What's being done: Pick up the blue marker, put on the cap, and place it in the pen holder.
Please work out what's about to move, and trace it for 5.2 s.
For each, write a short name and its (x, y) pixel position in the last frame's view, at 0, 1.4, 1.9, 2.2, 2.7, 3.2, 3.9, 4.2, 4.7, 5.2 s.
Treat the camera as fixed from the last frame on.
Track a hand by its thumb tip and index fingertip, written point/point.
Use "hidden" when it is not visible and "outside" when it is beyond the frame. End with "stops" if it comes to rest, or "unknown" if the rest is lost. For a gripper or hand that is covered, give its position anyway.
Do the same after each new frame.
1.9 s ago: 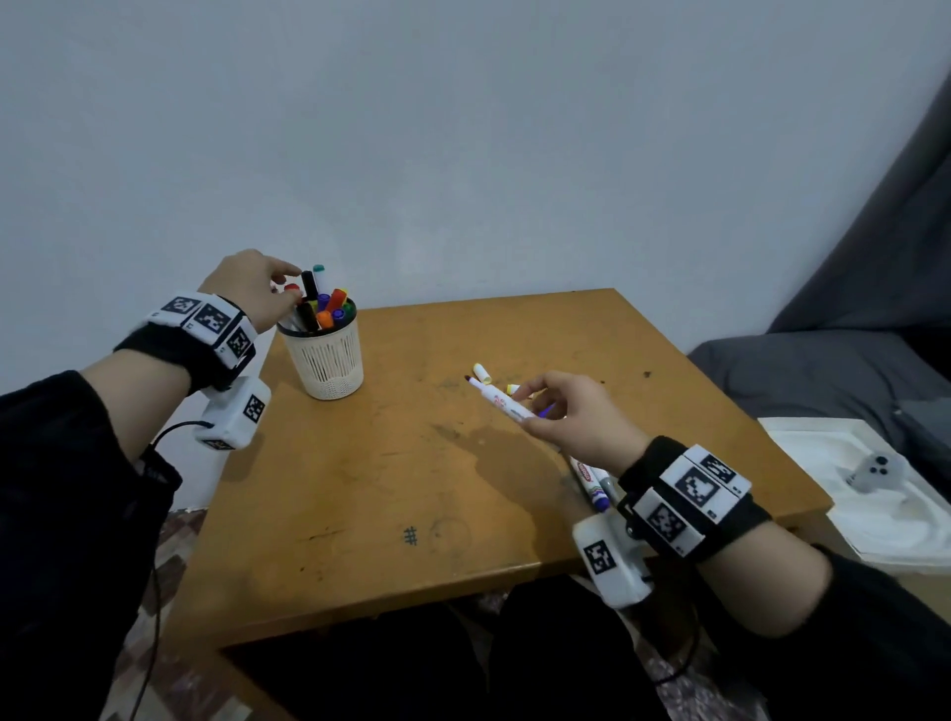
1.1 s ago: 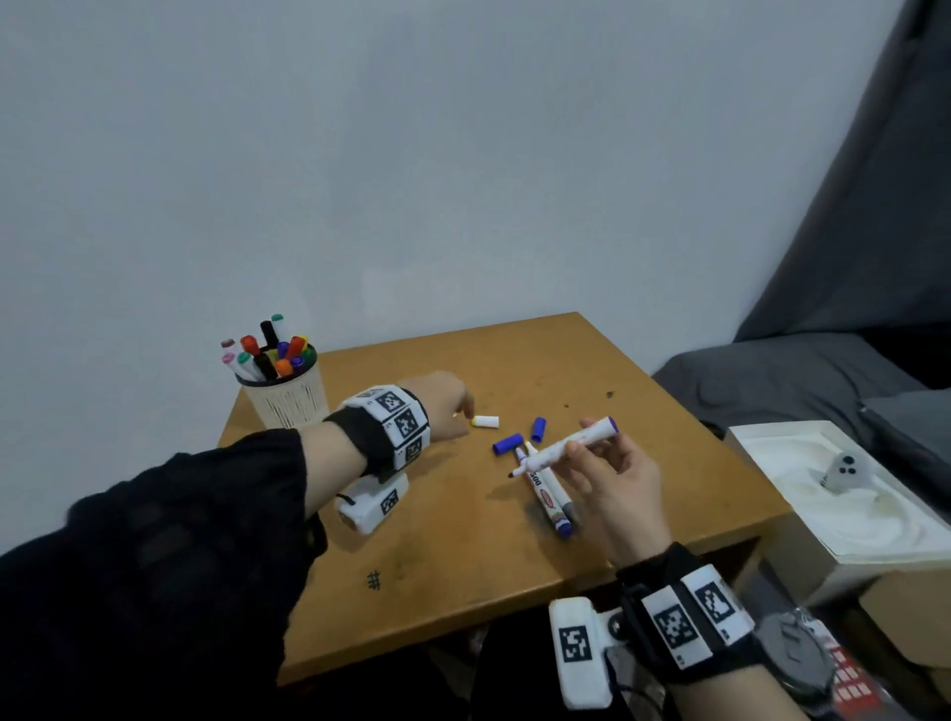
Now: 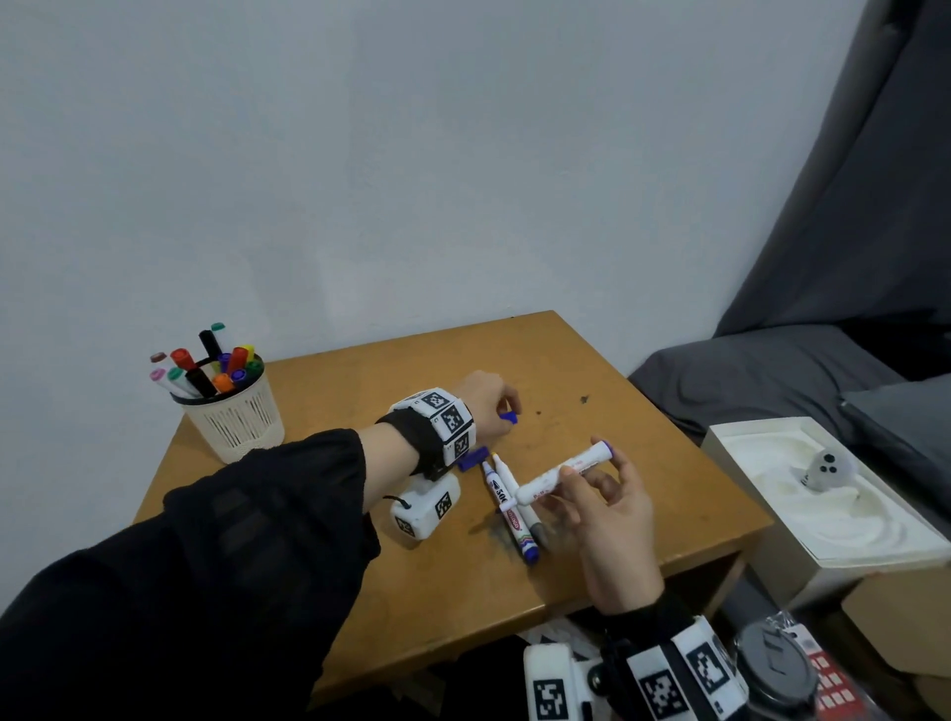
white marker with blue end: (565, 471) (439, 482) (405, 504) (401, 514) (388, 505) (182, 359) (194, 337) (202, 331) (199, 337) (189, 339)
slim blue marker cap: (508, 418) (331, 553) (304, 564) (302, 576) (281, 560) (92, 391) (145, 299) (148, 301) (140, 310) (135, 308)
blue marker with printed label: (510, 513) (510, 513) (510, 513) (510, 513) (510, 513) (510, 513) (494, 493) (492, 498) (468, 532) (481, 501)
left hand: (509, 421)/(516, 412) (406, 523)/(406, 494) (400, 510)/(405, 500) (394, 519)/(398, 517) (380, 516)/(375, 495) (183, 375)/(169, 352) (180, 320)/(172, 297) (177, 313)/(163, 283) (194, 315)/(163, 307) (185, 317)/(160, 305)
right hand: (565, 464)/(590, 431) (443, 475)/(472, 424) (421, 495)/(448, 451) (425, 503)/(447, 472) (417, 495)/(436, 456) (506, 520)/(488, 504) (489, 531)/(487, 499) (507, 526)/(491, 499) (491, 549)/(485, 524) (490, 488)/(482, 478)

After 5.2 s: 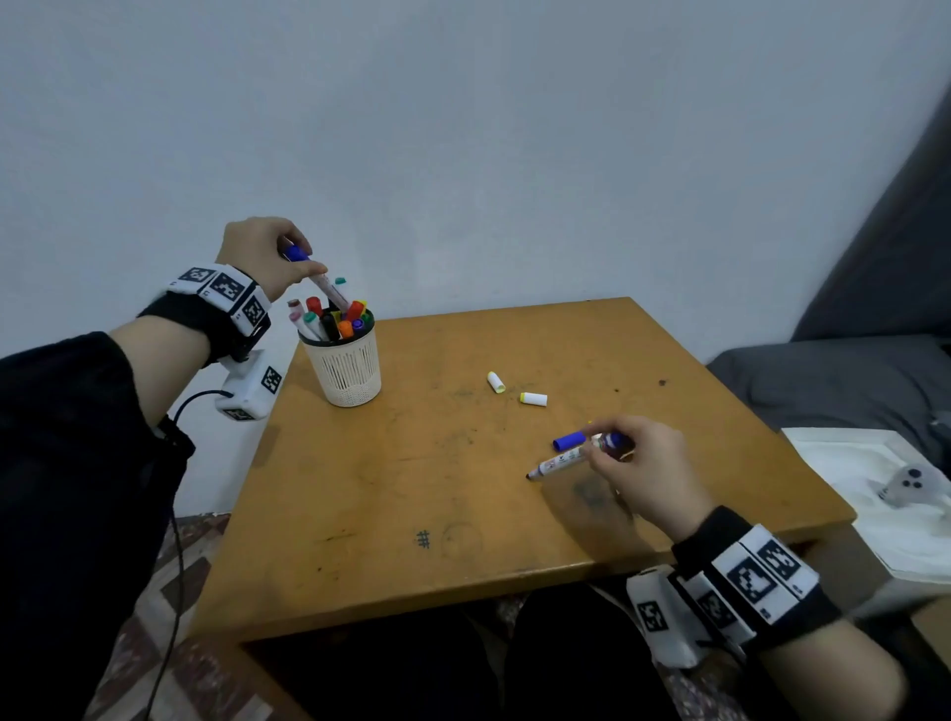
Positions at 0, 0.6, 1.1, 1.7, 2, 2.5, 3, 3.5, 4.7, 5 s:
slim blue marker cap: (296, 254) (307, 264) (310, 286) (314, 310) stops
blue marker with printed label: (575, 455) (618, 446) (627, 453) (657, 461) (667, 485) (666, 485) (649, 458) (614, 442) (532, 479) (491, 445)
wide blue marker cap: (569, 440) (569, 440) (569, 440) (569, 440) (569, 440) (620, 449) (586, 468) (539, 532) (445, 591) (410, 523)
left hand: (327, 267)/(308, 255) (324, 270)/(321, 254) (337, 303)/(337, 294) (539, 401)/(536, 396) (610, 455)/(582, 447) (589, 456)/(598, 440) (543, 446)/(543, 429) (498, 489)/(503, 470) (512, 486)/(517, 489) (476, 460)/(479, 441)
right hand: (585, 444)/(578, 434) (636, 429)/(641, 400) (651, 433)/(655, 408) (687, 443)/(699, 418) (700, 466)/(713, 440) (700, 468)/(713, 441) (695, 441)/(716, 414) (663, 426)/(681, 393) (560, 461)/(586, 429) (557, 442)/(567, 410)

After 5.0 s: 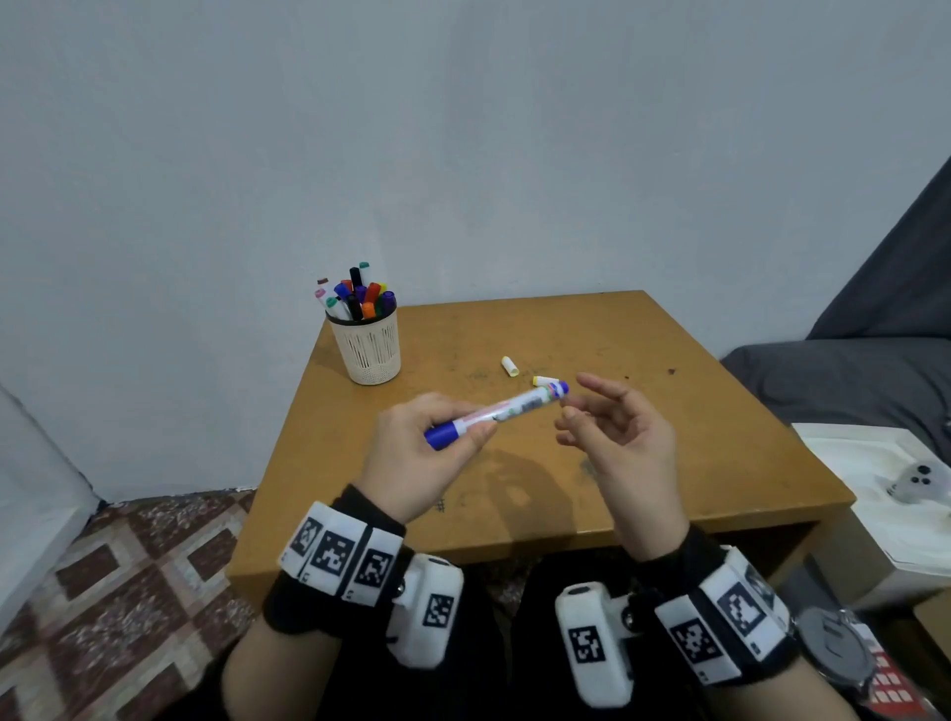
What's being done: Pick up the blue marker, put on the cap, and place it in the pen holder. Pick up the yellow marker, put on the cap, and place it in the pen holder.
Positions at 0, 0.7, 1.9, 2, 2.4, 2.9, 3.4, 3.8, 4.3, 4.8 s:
blue marker with printed label: (505, 410) (327, 268) (344, 275) (345, 273) (366, 292) hidden hidden hidden hidden hidden
wide blue marker cap: (441, 434) (283, 266) (309, 239) (312, 231) (353, 260) hidden hidden hidden hidden hidden
white dual-tip yellow marker: hidden (617, 443) (546, 374) (544, 377) (562, 377) (575, 386) (595, 387) (613, 391) (611, 364) (591, 350)
white cap with yellow end: (510, 366) (510, 366) (510, 366) (510, 366) (510, 366) (510, 366) (510, 366) (512, 366) (516, 364) (503, 393)
left hand: (491, 423)/(494, 407) (317, 266)/(311, 260) (341, 257)/(313, 238) (341, 250)/(311, 227) (365, 272)/(357, 246) (373, 267)/(375, 263) (502, 353)/(516, 351) (512, 366)/(515, 361) (522, 371)/(527, 357) (512, 405)/(520, 380)
right hand: (565, 411)/(576, 380) (617, 443)/(614, 425) (540, 387)/(538, 356) (537, 390)/(538, 358) (552, 395)/(554, 362) (564, 400)/(568, 368) (583, 401)/(592, 371) (601, 405)/(608, 375) (591, 368)/(625, 341) (569, 358)/(610, 318)

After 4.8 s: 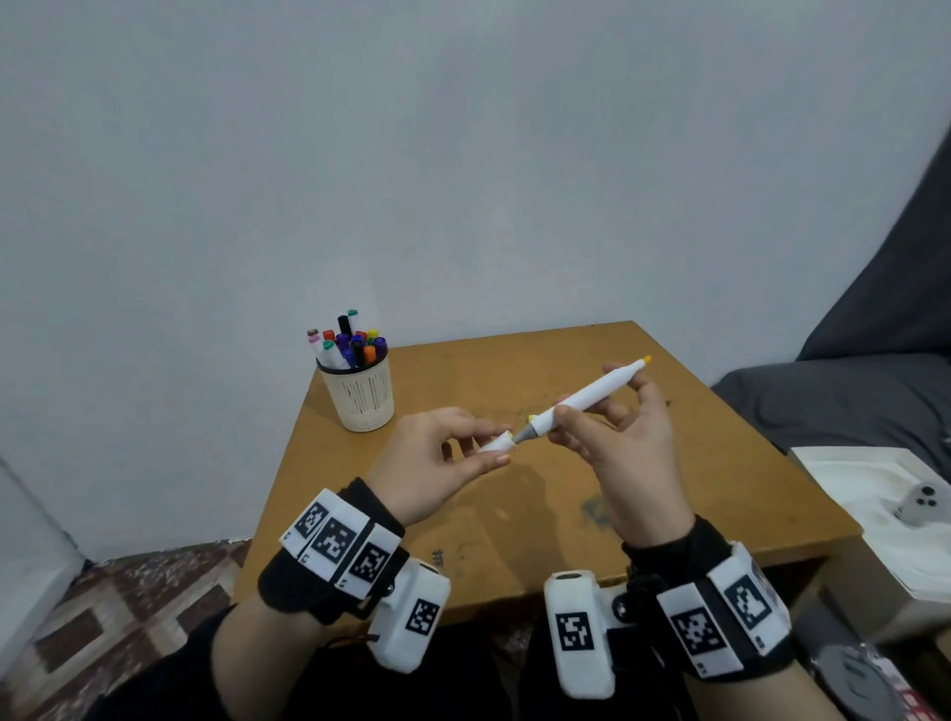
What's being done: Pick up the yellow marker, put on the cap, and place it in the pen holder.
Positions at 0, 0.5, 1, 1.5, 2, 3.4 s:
white dual-tip yellow marker: (584, 397) (555, 421) (525, 411) (413, 412) (405, 413) (457, 443)
white cap with yellow end: (498, 444) (477, 463) (467, 458) (388, 468) (382, 466) (410, 502)
white cap with yellow end: hidden hidden hidden (537, 419) (529, 415) (508, 376)
left hand: (507, 456)/(514, 429) (491, 459)/(503, 446) (480, 453)/(487, 435) (398, 460)/(393, 451) (390, 467)/(382, 445) (425, 499)/(425, 475)
right hand: (562, 406)/(601, 364) (525, 437)/(560, 407) (518, 440)/(532, 392) (535, 420)/(530, 408) (534, 420)/(528, 412) (491, 392)/(500, 369)

